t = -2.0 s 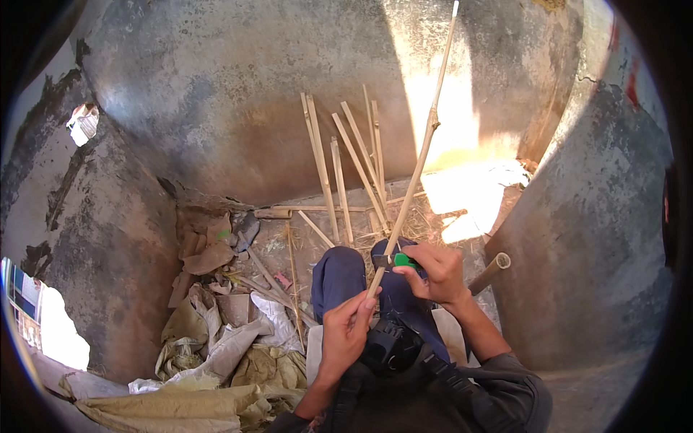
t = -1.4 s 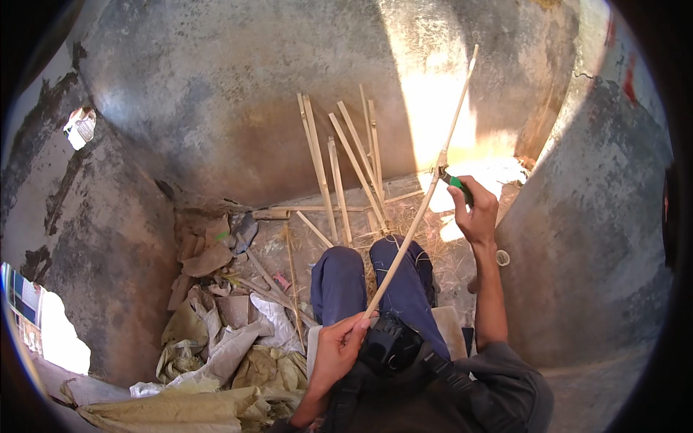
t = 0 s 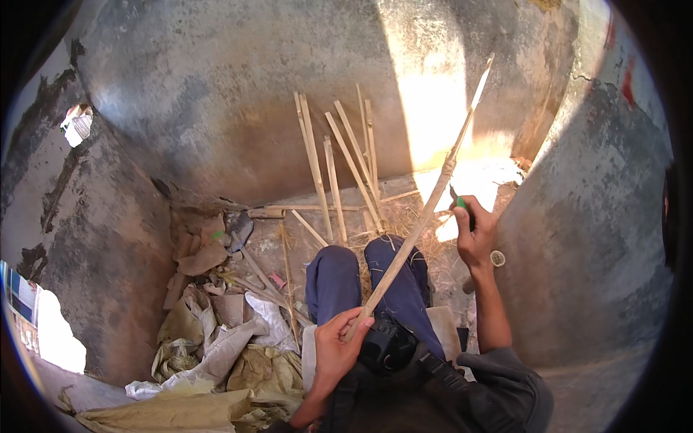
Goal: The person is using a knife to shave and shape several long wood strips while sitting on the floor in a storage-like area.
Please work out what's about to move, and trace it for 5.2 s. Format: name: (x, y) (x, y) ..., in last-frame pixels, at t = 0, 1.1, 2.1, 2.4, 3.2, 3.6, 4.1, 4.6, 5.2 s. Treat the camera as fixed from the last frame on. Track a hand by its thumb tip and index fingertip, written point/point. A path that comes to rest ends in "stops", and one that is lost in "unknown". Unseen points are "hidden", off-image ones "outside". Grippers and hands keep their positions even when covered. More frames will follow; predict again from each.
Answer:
long bamboo strip: (437, 192) (427, 184) (402, 185) (423, 194) (425, 199) (411, 195) (405, 169) (420, 151) (415, 144)
green utility knife: (461, 205) (439, 208) (462, 195) (441, 195) (459, 201) (479, 195) (424, 230) (389, 276) (382, 278)
left hand: (368, 321)/(363, 308) (365, 317)/(359, 311) (327, 304)/(319, 303) (335, 309)/(326, 306) (336, 312)/(328, 310) (326, 315)/(323, 313) (339, 310)/(345, 310) (365, 300)/(366, 290) (367, 294)/(358, 288)
right hand: (452, 206)/(454, 206) (430, 209)/(436, 206) (449, 200)/(444, 173) (419, 200)/(423, 167) (437, 200)/(441, 170) (456, 194)/(453, 165) (423, 236)/(422, 225) (382, 286)/(388, 266) (377, 286)/(385, 268)

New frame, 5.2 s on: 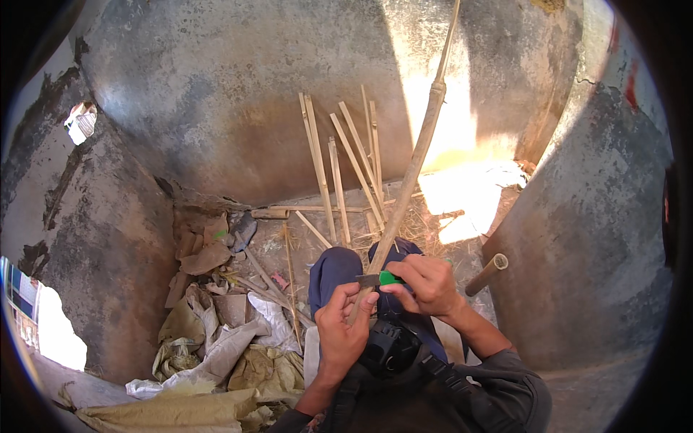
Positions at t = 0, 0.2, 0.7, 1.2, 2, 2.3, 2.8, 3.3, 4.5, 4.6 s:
long bamboo strip: (422, 146) (422, 146) (440, 173) (431, 152) (443, 171) (445, 182) (430, 186) (409, 152) (395, 138) (395, 138)
green utility knife: (388, 279) (389, 277) (452, 205) (387, 287) (435, 232) (451, 209) (485, 204) (419, 249) (381, 292) (380, 291)
left hand: (373, 295)/(363, 289) (372, 295)/(364, 290) (371, 317)/(366, 312) (374, 305)/(363, 295) (370, 313)/(363, 307) (366, 320)/(359, 316) (360, 316)/(365, 316) (360, 296)/(377, 295) (376, 296)/(374, 298) (375, 295)/(373, 298)
right hand: (382, 287)/(391, 270) (384, 285)/(390, 267) (446, 207)/(451, 203) (382, 296)/(389, 279) (425, 238)/(432, 227) (446, 211)/(450, 203) (478, 207)/(483, 207) (409, 255)/(413, 236) (377, 301)/(378, 283) (376, 299)/(379, 282)

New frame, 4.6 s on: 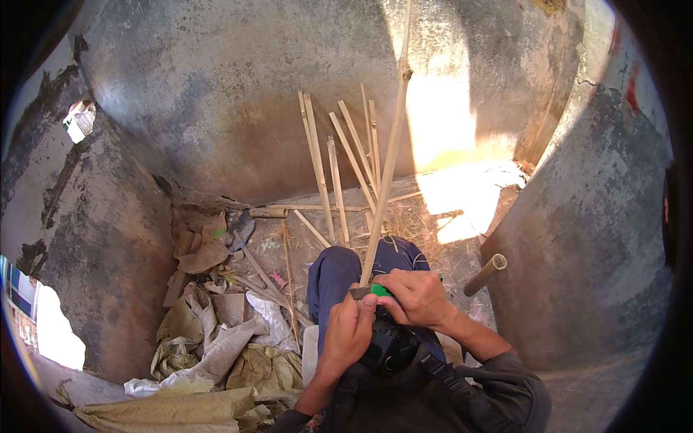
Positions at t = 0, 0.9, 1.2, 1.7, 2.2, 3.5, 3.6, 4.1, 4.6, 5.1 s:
long bamboo strip: (394, 137) (424, 169) (394, 146) (413, 150) (430, 177) (420, 169) (429, 173) (422, 158) (428, 189) (415, 178)
green utility knife: (379, 291) (457, 188) (386, 284) (377, 286) (441, 210) (435, 208) (449, 198) (391, 274) (445, 191) (465, 235)
left hand: (374, 295)/(371, 298) (371, 317)/(369, 332) (367, 297)/(368, 305) (368, 294)/(363, 297) (365, 312)/(361, 322) (364, 310)/(362, 318) (366, 319)/(364, 328) (372, 306)/(367, 307) (369, 319)/(363, 326) (353, 313)/(362, 329)
right hand: (375, 299)/(378, 282) (455, 190)/(451, 190) (380, 290)/(385, 276) (373, 292)/(379, 280) (435, 214)/(438, 212) (423, 219)/(427, 216) (441, 203)/(443, 202) (383, 281)/(393, 267) (443, 191)/(444, 193) (457, 238)/(465, 228)

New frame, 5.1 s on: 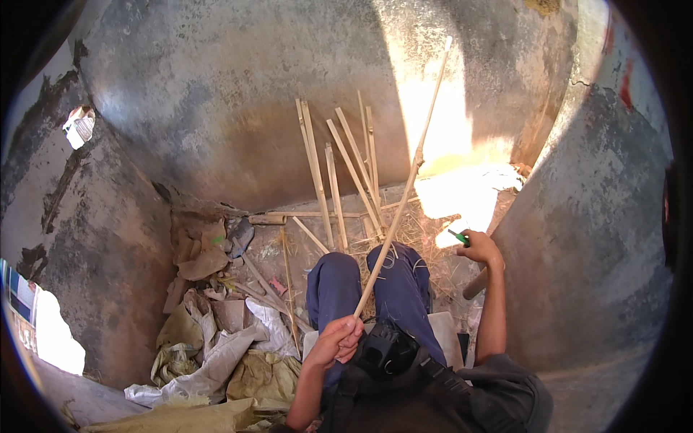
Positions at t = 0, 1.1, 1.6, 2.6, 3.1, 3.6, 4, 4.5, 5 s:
long bamboo strip: (410, 183) (445, 192) (378, 164) (421, 159) (418, 165) (412, 179) (407, 197) (418, 195) (418, 196)
green utility knife: (461, 238) (424, 267) (473, 242) (385, 285) (385, 274) (397, 254) (415, 220) (426, 217) (413, 231)
left hand: (351, 318)/(361, 333) (369, 301)/(373, 305) (331, 296)/(343, 306) (365, 296)/(362, 291) (361, 298)/(358, 292) (356, 304)/(353, 301) (355, 312)/(353, 310) stops
right hand: (454, 242)/(461, 231) (404, 269)/(400, 264) (468, 240)/(474, 228) (379, 292)/(387, 279) (380, 283)/(388, 269) (391, 260)/(398, 249) (416, 220)/(421, 211) (422, 222)/(425, 215) (411, 235)/(416, 225)

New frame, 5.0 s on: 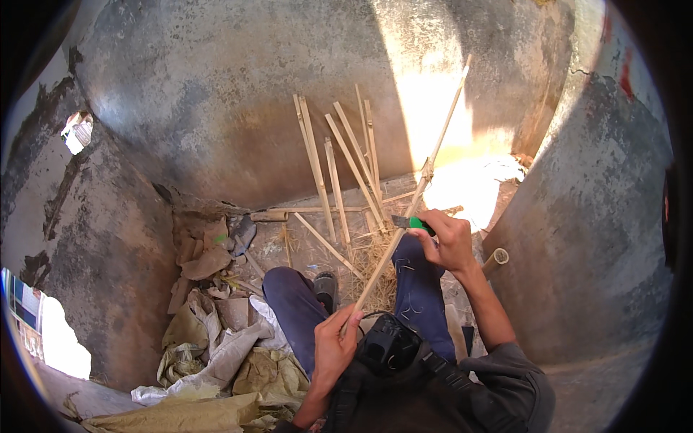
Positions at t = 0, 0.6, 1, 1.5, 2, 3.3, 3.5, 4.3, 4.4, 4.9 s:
long bamboo strip: (420, 188) (441, 191) (440, 184) (439, 183) (435, 196) (429, 191) (395, 179) (438, 197) (437, 198) (387, 176)
green utility knife: (416, 224) (450, 197) (426, 231) (431, 221) (445, 197) (460, 216) (488, 203) (459, 201) (460, 202) (484, 190)
left hand: (359, 313)/(359, 304) (359, 317)/(364, 319) (355, 314)/(356, 309) (357, 315)/(354, 306) (351, 319)/(357, 312) (337, 319)/(338, 313) (325, 312)/(320, 303) (330, 317)/(328, 307) (330, 318)/(329, 309) (312, 315)/(323, 312)
right hand: (413, 228)/(419, 218) (451, 192)/(440, 204) (420, 235)/(425, 226) (425, 225)/(432, 216) (442, 200)/(439, 202) (450, 219)/(444, 220) (475, 206)/(461, 202) (443, 205)/(431, 180) (445, 206)/(432, 181) (477, 197)/(481, 173)

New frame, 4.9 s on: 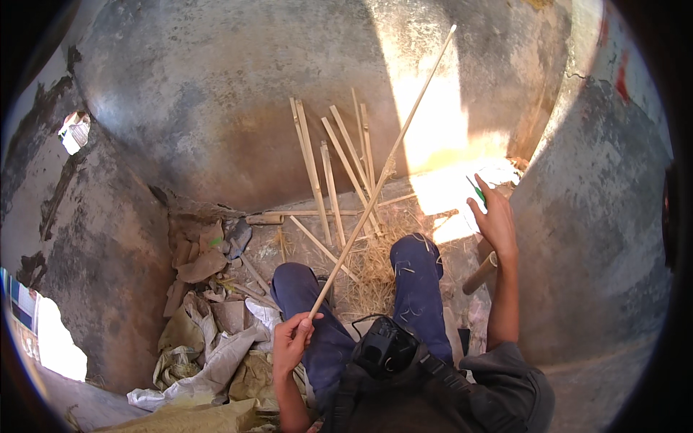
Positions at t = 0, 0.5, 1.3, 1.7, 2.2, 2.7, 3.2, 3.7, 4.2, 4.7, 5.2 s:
long bamboo strip: (382, 180) (448, 172) (451, 164) (419, 141) (404, 141) (399, 148) (393, 149) (426, 186) (434, 177) (445, 187) (384, 158)
green utility knife: (479, 193) (439, 241) (437, 236) (390, 280) (379, 276) (382, 259) (383, 255) (438, 184) (439, 193) (450, 213) (441, 203)
left hand: (308, 318)/(319, 315) (356, 314)/(373, 319) (366, 300)/(362, 285) (368, 294)/(363, 281) (361, 290)/(356, 283) (359, 292)/(353, 277) (355, 298)/(351, 281) (361, 323)/(363, 311) (362, 306)/(371, 304) (357, 310)/(364, 307) (343, 304)/(351, 301)
right hand: (471, 200)/(475, 176) (418, 242)/(409, 227) (417, 234)/(414, 217) (386, 289)/(387, 271) (376, 284)/(383, 269) (380, 267)/(387, 251) (380, 261)/(387, 247) (433, 187)/(437, 186) (441, 194)/(429, 200) (441, 221)/(440, 211) (432, 209)/(434, 189)

